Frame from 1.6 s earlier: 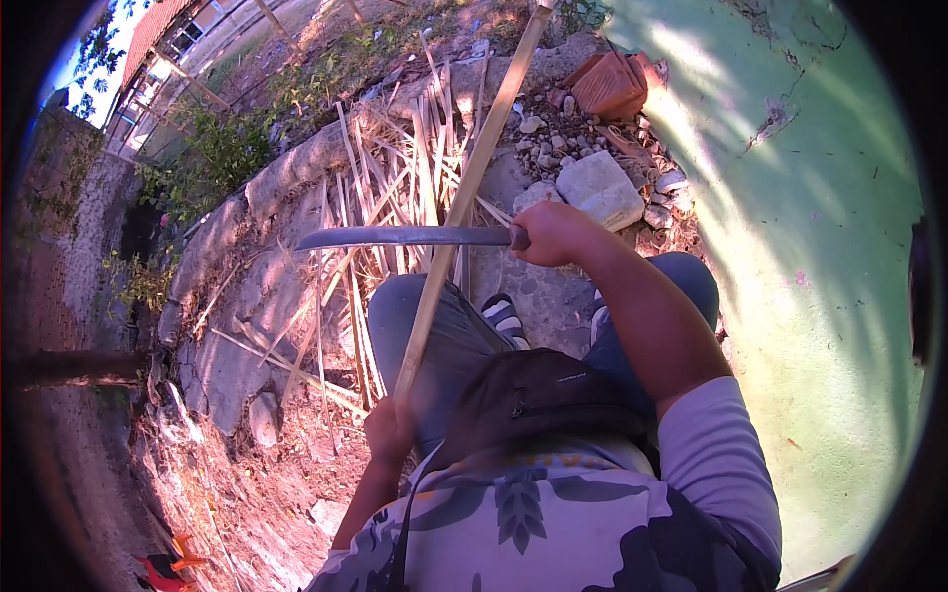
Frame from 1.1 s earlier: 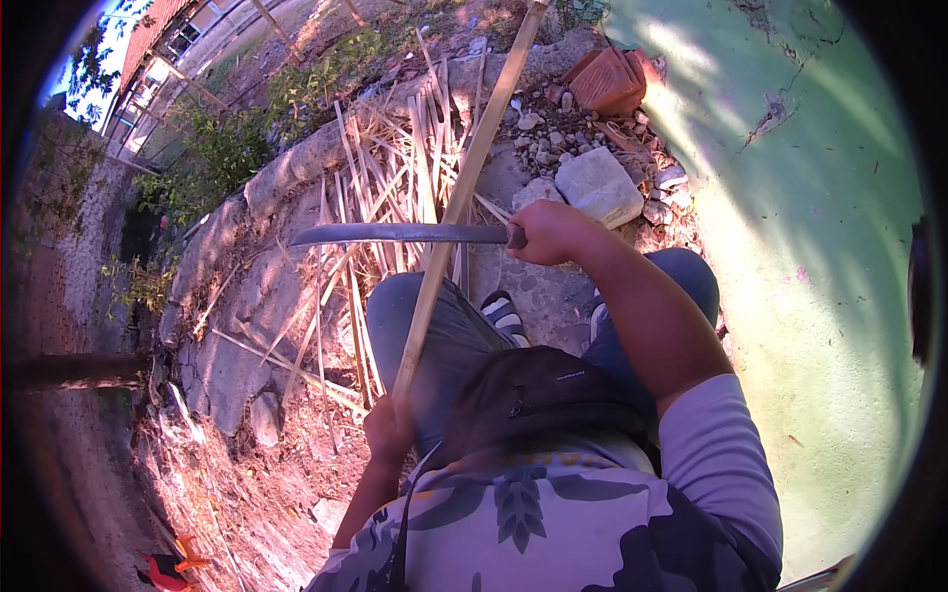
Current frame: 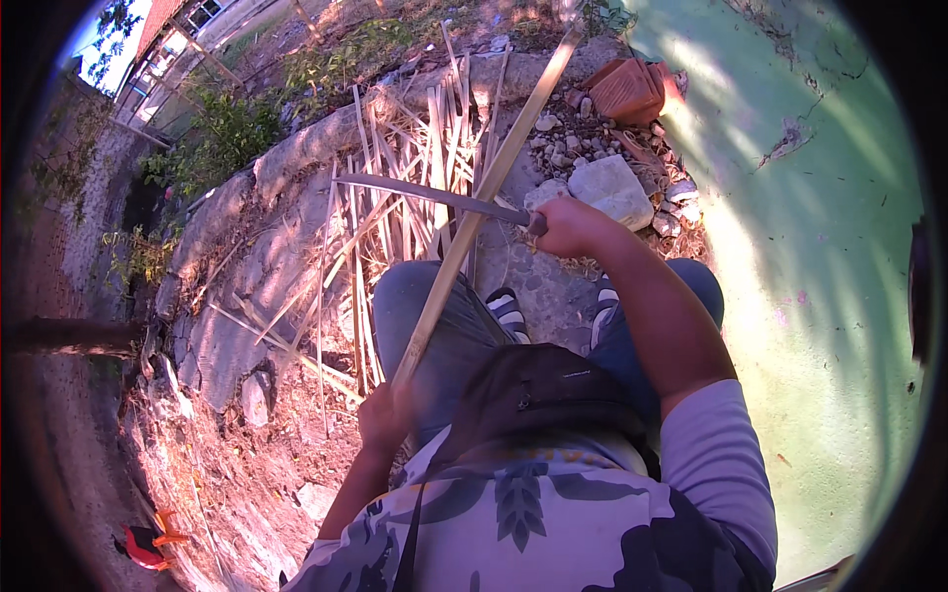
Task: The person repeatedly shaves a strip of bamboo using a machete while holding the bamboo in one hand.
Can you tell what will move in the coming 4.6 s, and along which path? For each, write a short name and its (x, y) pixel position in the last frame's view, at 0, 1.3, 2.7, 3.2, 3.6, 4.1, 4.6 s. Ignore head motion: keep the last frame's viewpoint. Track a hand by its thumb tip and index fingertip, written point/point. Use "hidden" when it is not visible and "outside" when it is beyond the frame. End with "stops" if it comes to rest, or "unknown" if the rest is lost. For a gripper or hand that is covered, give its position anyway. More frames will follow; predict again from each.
machete: (441, 197) (422, 266) (427, 239) (424, 247) (439, 211) (421, 249) (419, 251)
right hand: (544, 239)/(531, 233) (526, 272)/(520, 269) (533, 247)/(527, 247) (529, 264)/(522, 256) (542, 241)/(536, 238) (526, 259)/(522, 255) (528, 263)/(522, 253)

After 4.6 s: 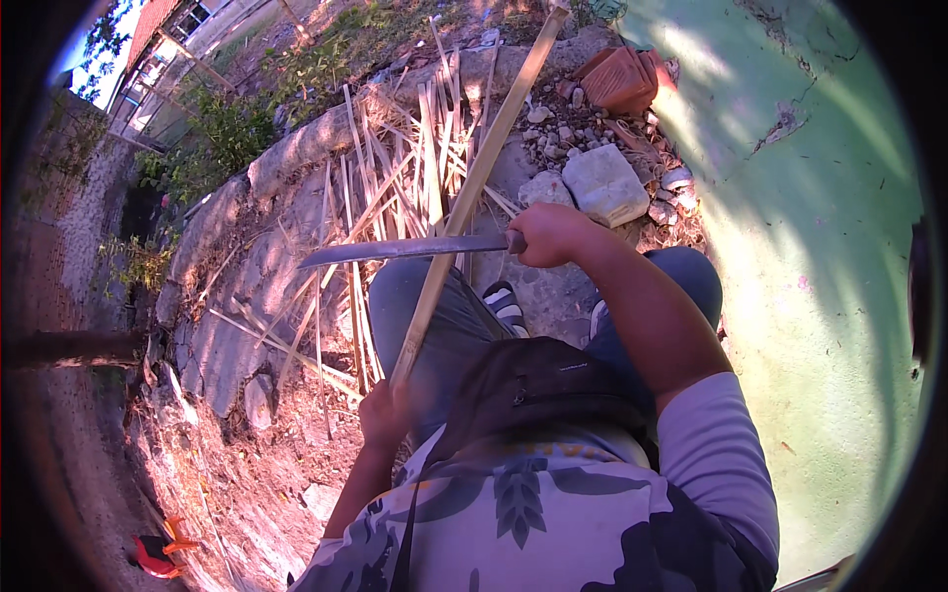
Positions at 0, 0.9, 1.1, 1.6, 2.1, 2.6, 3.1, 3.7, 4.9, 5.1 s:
machete: (415, 247) (413, 246) (413, 246) (411, 248) (435, 208) (438, 201) (430, 210) (420, 242) stops

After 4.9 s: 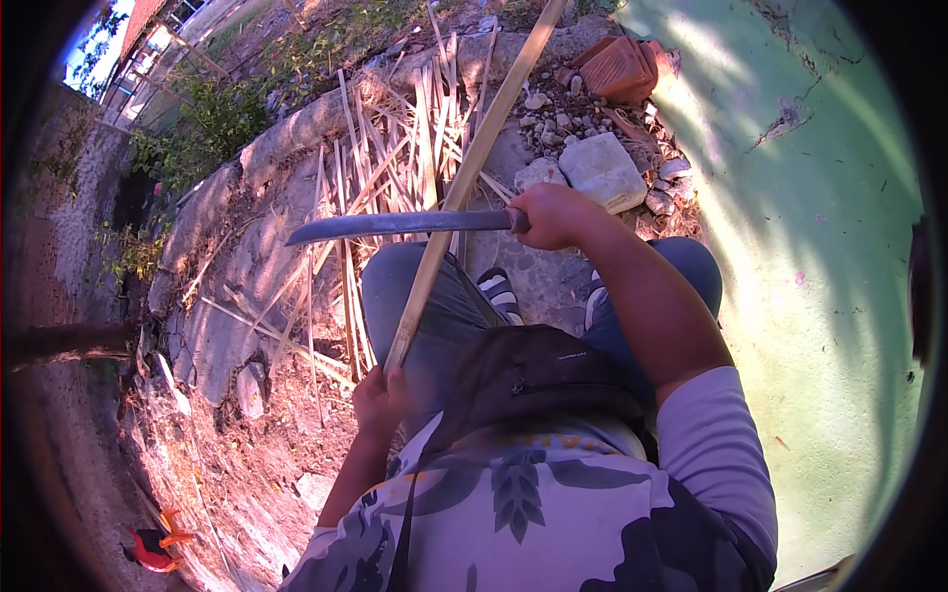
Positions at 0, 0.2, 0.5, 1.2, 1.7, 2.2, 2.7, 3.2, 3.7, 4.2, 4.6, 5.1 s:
machete: (410, 222) (410, 222) (410, 224) (409, 223) (411, 225) (405, 247) (399, 253) (412, 207) (427, 181) (420, 195) (405, 232) (420, 184)
right hand: (524, 235)/(522, 225) (522, 234)/(520, 227) (524, 231)/(520, 224) (524, 236)/(518, 227) (526, 233)/(518, 224) (520, 243)/(512, 235) (512, 255)/(508, 244) (522, 239)/(511, 230) (533, 223)/(523, 214) (527, 229)/(523, 221) (517, 247)/(512, 236) (525, 230)/(515, 220)

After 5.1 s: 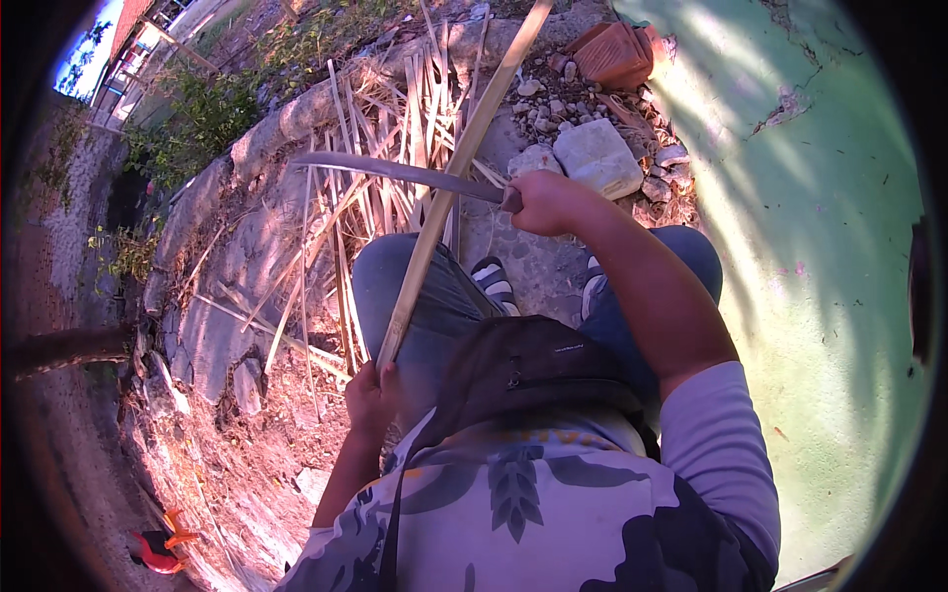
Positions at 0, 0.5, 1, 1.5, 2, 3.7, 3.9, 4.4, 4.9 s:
machete: (410, 173) (440, 136) (431, 147) (408, 204) (424, 131) (402, 187) (391, 253) (393, 275) (433, 113)
long bamboo strip: (452, 179) (460, 179) (456, 179) (450, 182) (463, 160) (468, 170) (464, 171) (469, 160) (453, 150)
left hand: (392, 362)/(385, 375) (393, 362)/(381, 382) (391, 362)/(382, 378) (393, 362)/(387, 377) (399, 364)/(382, 341) (388, 362)/(393, 377) stops
right hand: (519, 218)/(509, 208) (532, 197)/(526, 185) (530, 203)/(520, 194) (523, 217)/(519, 204) (534, 186)/(541, 173) (520, 209)/(528, 197) (512, 229)/(515, 214) (505, 252)/(507, 238) (529, 195)/(531, 184)

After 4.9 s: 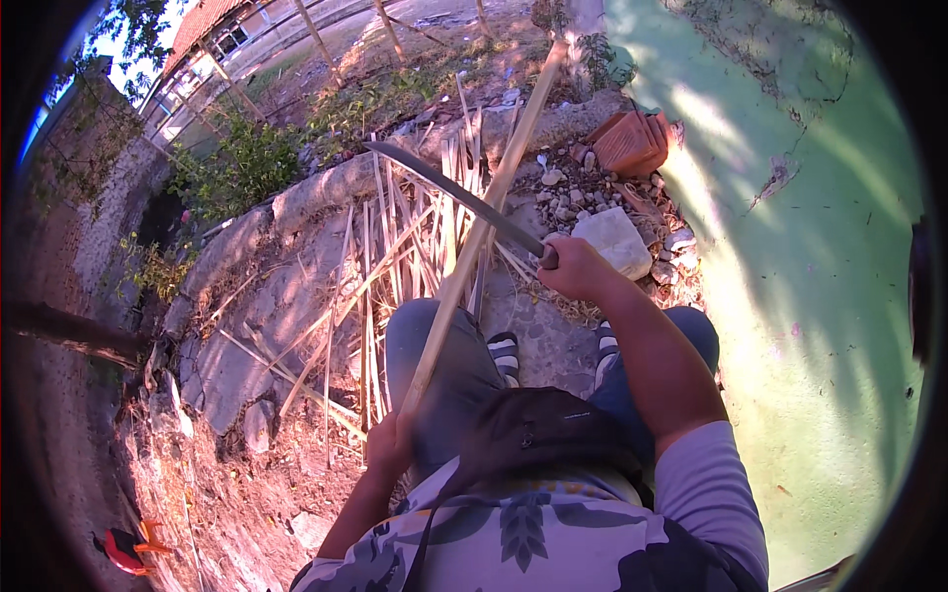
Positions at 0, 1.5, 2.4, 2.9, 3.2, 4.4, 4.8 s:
machete: (465, 197) (463, 232) (426, 315) (459, 232) (444, 242) (426, 312) (462, 213)
long bamboo strip: (480, 231) (490, 265) (488, 276) (490, 272) (485, 267) (479, 268) (481, 258)
left hand: (404, 415)/(403, 427) (398, 438)/(398, 449) stops
right hand: (542, 274)/(544, 264) (563, 283)/(559, 274) (529, 316)/(529, 306) (547, 289)/(550, 276) (541, 296)/(539, 285) (537, 313)/(529, 308) (546, 281)/(545, 273)

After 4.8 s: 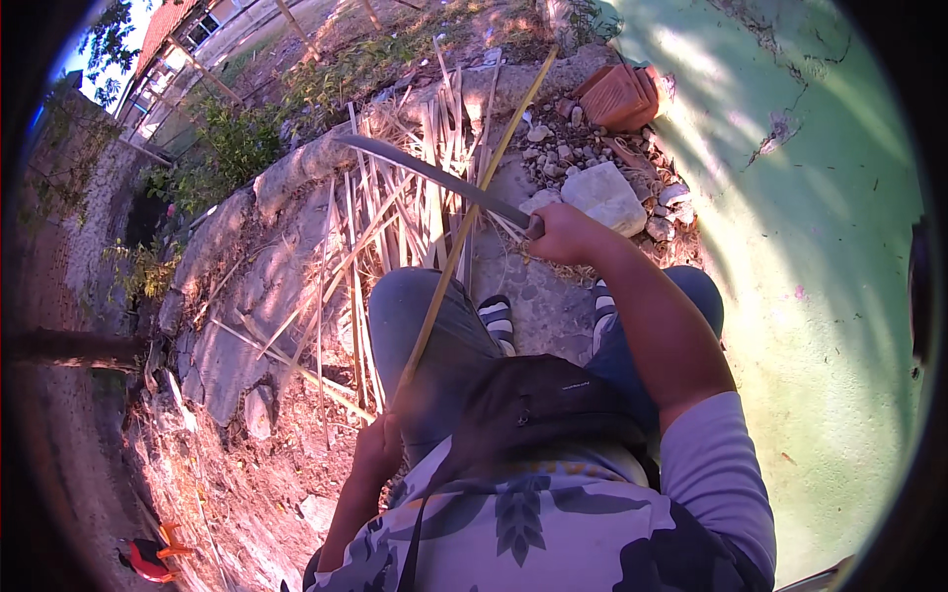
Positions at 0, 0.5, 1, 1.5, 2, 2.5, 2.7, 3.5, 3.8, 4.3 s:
machete: (443, 178) (410, 258) (418, 232) (434, 215) (402, 292) (428, 230) (409, 295) (420, 263) (433, 220) (456, 193)
long bamboo strip: (467, 223) (455, 221) (459, 226) (457, 221) (463, 232) (460, 235) (450, 232) (458, 236) (458, 240) (459, 243)
left hand: (392, 416)/(398, 426) (390, 411)/(397, 425) (388, 407)/(395, 428) (387, 419)/(399, 445) (390, 413)/(398, 437) (389, 414)/(397, 442) (392, 416)/(399, 441) (402, 412)/(388, 409) stops
right hand: (537, 244)/(536, 236) (522, 276)/(516, 263) (528, 259)/(526, 252) (533, 243)/(544, 231) (499, 286)/(506, 274) (529, 252)/(530, 244) (515, 280)/(513, 273) (527, 271)/(521, 264) (533, 253)/(529, 247) (542, 238)/(539, 232)

